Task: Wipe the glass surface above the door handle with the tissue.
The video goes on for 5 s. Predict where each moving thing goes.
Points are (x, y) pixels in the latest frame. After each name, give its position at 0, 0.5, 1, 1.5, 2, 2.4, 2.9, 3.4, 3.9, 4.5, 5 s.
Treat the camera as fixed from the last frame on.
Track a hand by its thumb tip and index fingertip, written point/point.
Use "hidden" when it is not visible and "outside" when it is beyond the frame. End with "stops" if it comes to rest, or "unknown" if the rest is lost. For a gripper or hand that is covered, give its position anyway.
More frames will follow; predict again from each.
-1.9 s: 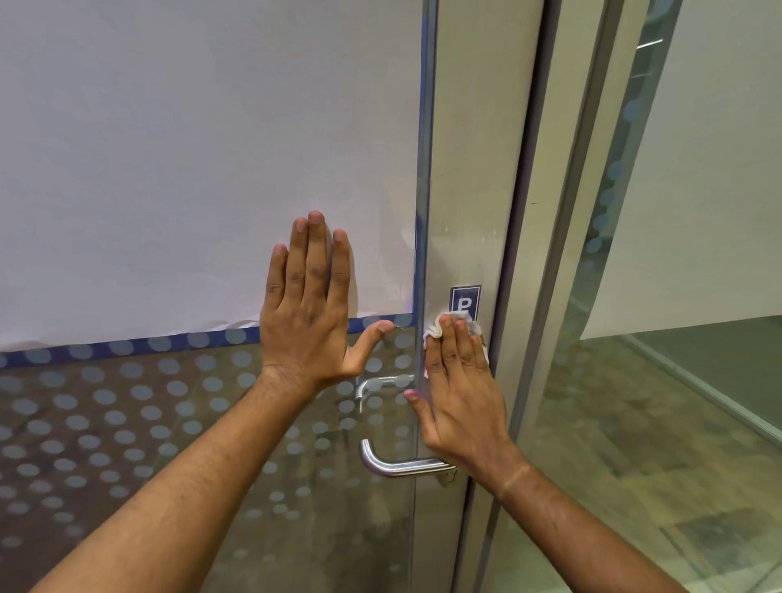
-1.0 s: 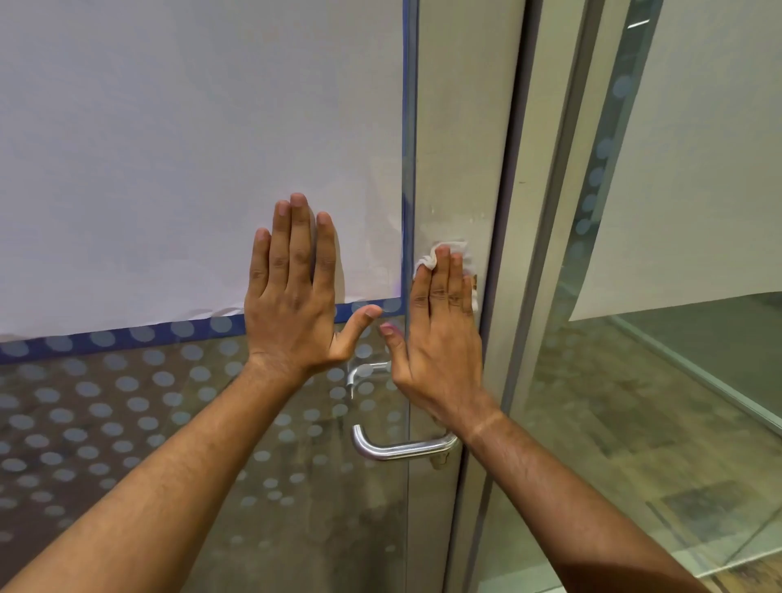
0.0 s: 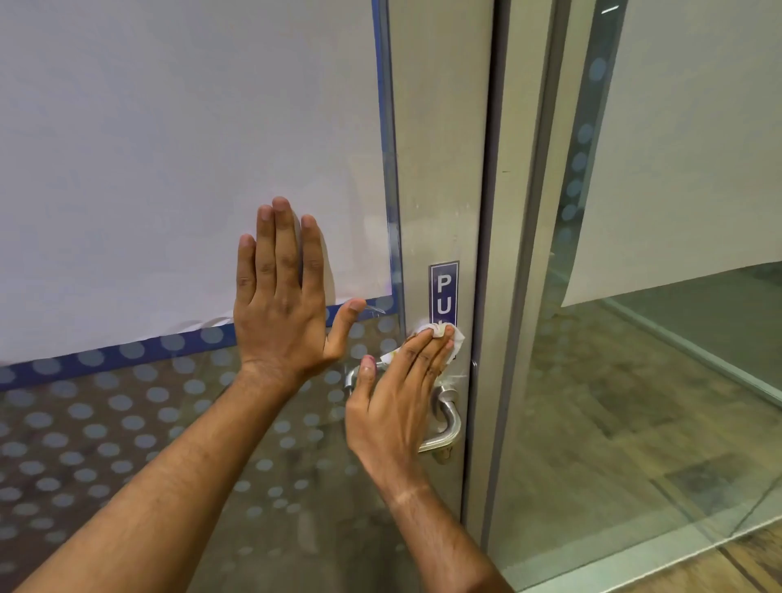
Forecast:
white tissue: (434, 336) (435, 349) (442, 348) (434, 323) (443, 321) (448, 373) (444, 371) (437, 372) (437, 362) (430, 357) (467, 295)
right hand: (369, 354)/(437, 329) (374, 352)/(438, 340) (382, 341)/(447, 334) (375, 322)/(438, 311) (381, 308)/(445, 303) (405, 337)/(453, 353) (397, 338)/(447, 351) (385, 346)/(438, 354) (382, 345)/(439, 342) (392, 394)/(426, 336) (471, 341)/(472, 287)

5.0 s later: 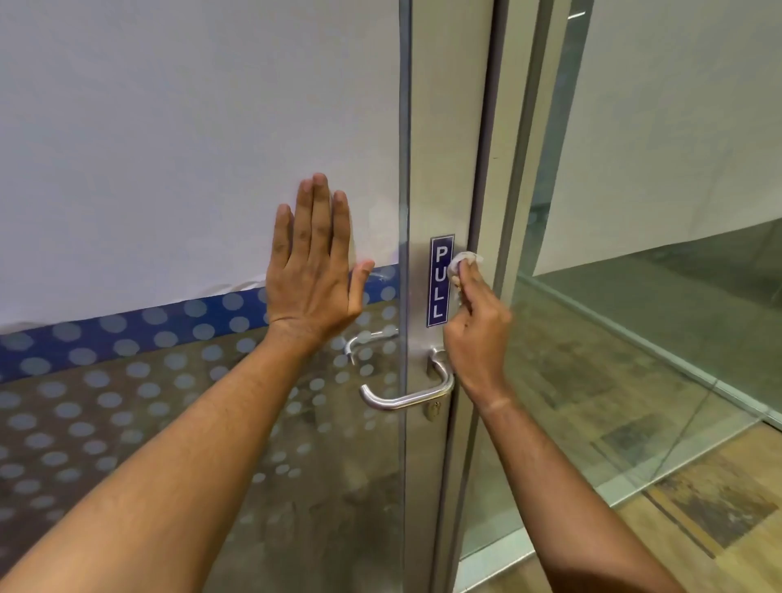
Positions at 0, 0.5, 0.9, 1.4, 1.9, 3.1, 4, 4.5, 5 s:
white tissue: (462, 263) (433, 288) (426, 332) (463, 311) (456, 258) (430, 254) (417, 304) (414, 331) (433, 342)
left hand: (370, 251)/(331, 181) (370, 249)/(330, 183) (369, 248)/(329, 182) (368, 248)/(329, 182) (368, 248)/(329, 182) (368, 247)/(327, 182) (370, 248)/(329, 182) (367, 252)/(330, 188) (358, 326)/(320, 267)
right hand: (465, 302)/(466, 255) (447, 326)/(418, 291) (435, 358)/(408, 341) (478, 304)/(460, 312) (459, 259)/(461, 244) (456, 292)/(433, 241) (428, 320)/(427, 294) (424, 345)/(421, 323) (435, 358)/(435, 342)

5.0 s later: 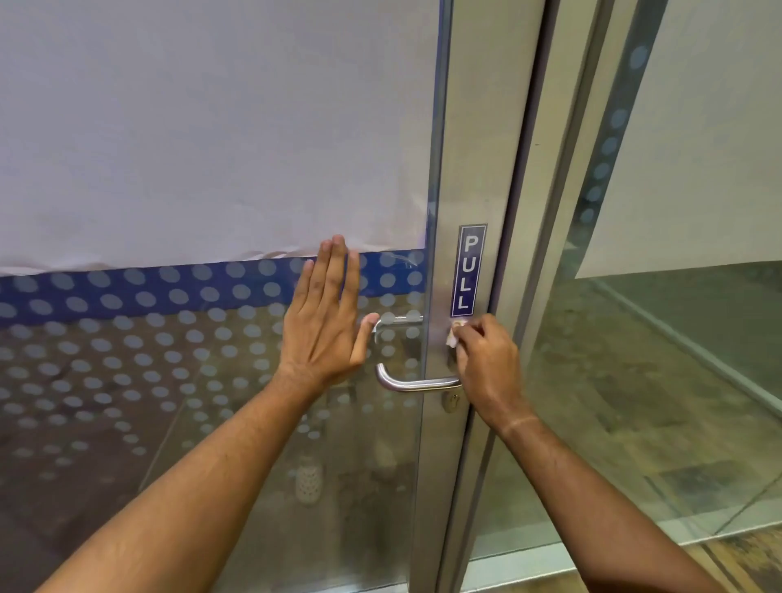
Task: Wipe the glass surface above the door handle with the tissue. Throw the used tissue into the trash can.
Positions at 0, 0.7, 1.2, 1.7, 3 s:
white tissue: (455, 334) (310, 358) (22, 441) outside outside
left hand: (376, 306)/(346, 244) (276, 401)/(232, 342) (1, 500)/outside outside outside
right hand: (455, 350)/(457, 334) (324, 371)/(314, 342) (48, 452)/(20, 425) outside outside

